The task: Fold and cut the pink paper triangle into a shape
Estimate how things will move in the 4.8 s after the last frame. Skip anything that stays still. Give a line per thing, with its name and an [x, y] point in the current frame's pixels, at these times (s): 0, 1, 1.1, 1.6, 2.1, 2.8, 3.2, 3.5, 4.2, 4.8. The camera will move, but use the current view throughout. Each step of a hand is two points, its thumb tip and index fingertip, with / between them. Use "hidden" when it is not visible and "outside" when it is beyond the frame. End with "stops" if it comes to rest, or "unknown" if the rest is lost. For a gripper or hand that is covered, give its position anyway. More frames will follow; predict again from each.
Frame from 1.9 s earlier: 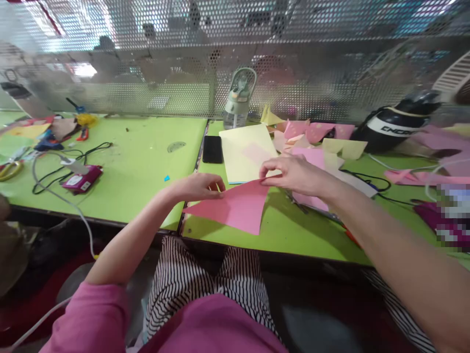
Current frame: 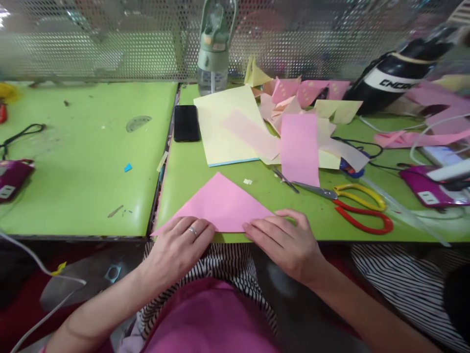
left hand: [208, 234]/[215, 227] [191, 219]/[185, 222] [190, 219]/[184, 222] [190, 221]/[183, 221] [169, 221]/[161, 221] [219, 249]/[231, 221] [242, 274]/[234, 220] [238, 265]/[231, 221] [202, 271]/[181, 225] [181, 236]/[185, 216]
right hand: [255, 232]/[245, 227] [245, 218]/[253, 225] [245, 219]/[255, 224] [242, 216]/[258, 223] [248, 215]/[262, 219] [264, 216]/[257, 206] [265, 221]/[251, 209] [223, 260]/[228, 217] [235, 255]/[243, 217] [274, 229]/[273, 222]

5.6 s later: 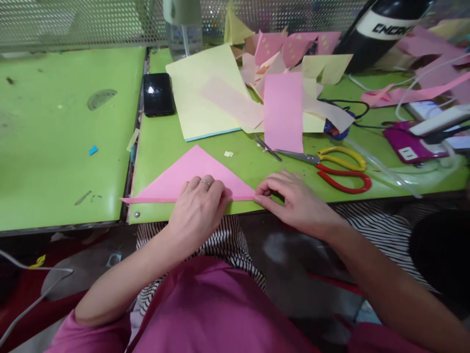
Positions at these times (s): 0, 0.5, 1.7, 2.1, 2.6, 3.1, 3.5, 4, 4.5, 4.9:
pink paper triangle: [196, 176] [190, 175] [199, 175] [196, 175] [194, 177] [195, 176] [195, 177] [193, 178] [189, 182] [193, 184]
left hand: [226, 192]/[218, 196] [222, 192]/[215, 196] [226, 198]/[222, 202] [226, 197]/[221, 201] [214, 194]/[212, 197] [211, 197]/[213, 197] [210, 197]/[213, 198] [208, 204]/[223, 199] [213, 213]/[224, 200] [218, 214]/[222, 209]
right hand: [253, 195]/[259, 198] [249, 189]/[258, 195] [247, 198]/[257, 204] [247, 196]/[260, 202] [250, 195]/[257, 194] [245, 209]/[249, 197] [246, 200]/[251, 202] [246, 194]/[253, 199] [248, 204]/[250, 204] [244, 209]/[247, 208]

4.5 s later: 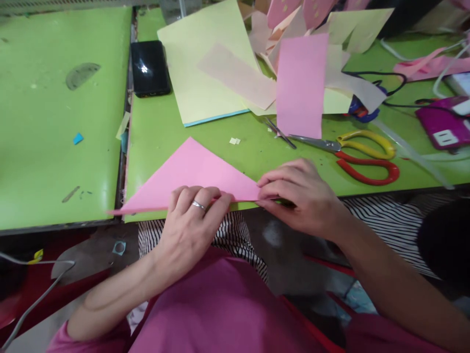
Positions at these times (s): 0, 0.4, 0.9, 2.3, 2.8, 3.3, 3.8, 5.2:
pink paper triangle: [191, 176] [195, 177] [196, 175] [198, 177] [195, 160] stops
left hand: [218, 209]/[230, 194] [224, 211]/[228, 205] [221, 201]/[215, 202] [217, 227]/[224, 200] [238, 222]/[225, 181] [234, 223]/[222, 181] [221, 218]/[221, 183] [226, 216]/[214, 178]
right hand: [258, 199]/[259, 199] [253, 205]/[256, 203] [254, 197]/[261, 204] [232, 223]/[234, 200] [226, 214]/[231, 180] [252, 210]/[260, 172] [224, 212]/[225, 184] [264, 175]/[264, 169]

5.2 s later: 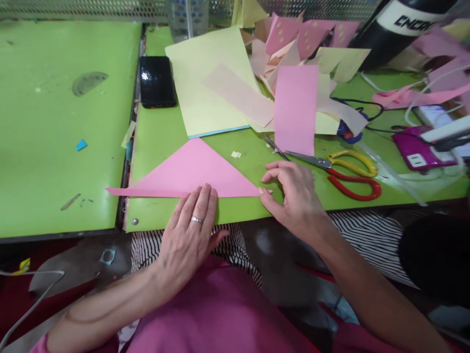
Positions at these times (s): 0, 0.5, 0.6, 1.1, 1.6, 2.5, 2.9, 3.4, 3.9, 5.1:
pink paper triangle: [198, 173] [198, 170] [198, 170] [196, 171] [194, 172] [194, 175] [195, 174] [194, 175] [194, 173] [202, 164]
left hand: [226, 227]/[216, 190] [225, 236]/[210, 192] [224, 235]/[210, 191] [209, 236]/[185, 182] [175, 224]/[160, 190] [177, 232]/[170, 193] [188, 238]/[170, 191] [245, 251]/[230, 196] [222, 246]/[201, 192] [166, 192]/[163, 194]
right hand: [263, 188]/[263, 183] [251, 195]/[228, 188] [252, 194]/[227, 186] [255, 195]/[230, 187] [258, 192]/[229, 187] [201, 237]/[219, 188] [228, 225]/[241, 184] [229, 231]/[233, 199] [255, 212]/[264, 186] [187, 190]/[194, 192]

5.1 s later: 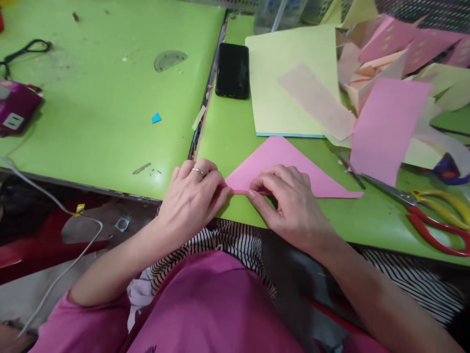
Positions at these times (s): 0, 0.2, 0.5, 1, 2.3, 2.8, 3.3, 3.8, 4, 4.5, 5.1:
pink paper triangle: [275, 168] [277, 168] [278, 167] [281, 170] [280, 171] [280, 170] [282, 173] [281, 174] [281, 174] [281, 178] [281, 183]
left hand: [229, 187]/[219, 186] [226, 186]/[217, 187] [234, 197]/[242, 190] [232, 220]/[254, 194] [216, 187]/[219, 177] [273, 247]/[263, 192] [252, 247]/[237, 188] [265, 242]/[260, 193] [263, 240]/[259, 194] [242, 238]/[242, 189] [251, 225]/[258, 194]
right hand: [248, 190]/[252, 193] [249, 190]/[256, 194] [253, 189]/[258, 194] [278, 189]/[287, 195] [273, 191]/[282, 194] [273, 190]/[281, 194] [272, 190]/[281, 195] [279, 208]/[277, 195] [258, 229]/[268, 195] [305, 240]/[341, 201] [313, 235]/[341, 204]

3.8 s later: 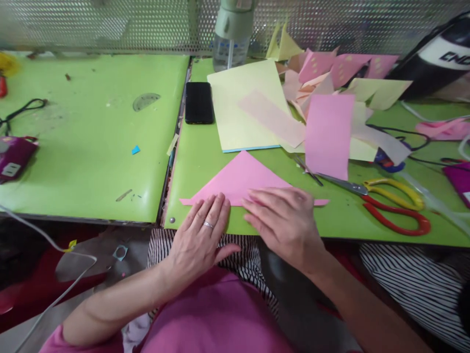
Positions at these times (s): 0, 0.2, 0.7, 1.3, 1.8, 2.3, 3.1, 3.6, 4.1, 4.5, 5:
pink paper triangle: [245, 182] [246, 182] [246, 186] [244, 190] [239, 209] [242, 203] [241, 201] [238, 201] stops
left hand: [241, 246]/[230, 201] [239, 245]/[229, 202] [222, 245]/[212, 200] [225, 232]/[225, 202] [222, 237]/[234, 229] [229, 220]/[221, 218] [206, 211]/[199, 210] [180, 209]/[174, 212] [208, 237]/[224, 215] [216, 235]/[225, 211] [213, 240]/[224, 220]
right hand: [246, 212]/[243, 201] [232, 234]/[237, 202] [276, 239]/[295, 199] [282, 233]/[296, 202] [268, 235]/[269, 228] [270, 223]/[272, 227] [257, 219]/[270, 228] [267, 222]/[275, 226] [263, 218]/[276, 225] [263, 218]/[278, 225] [270, 217]/[280, 225]

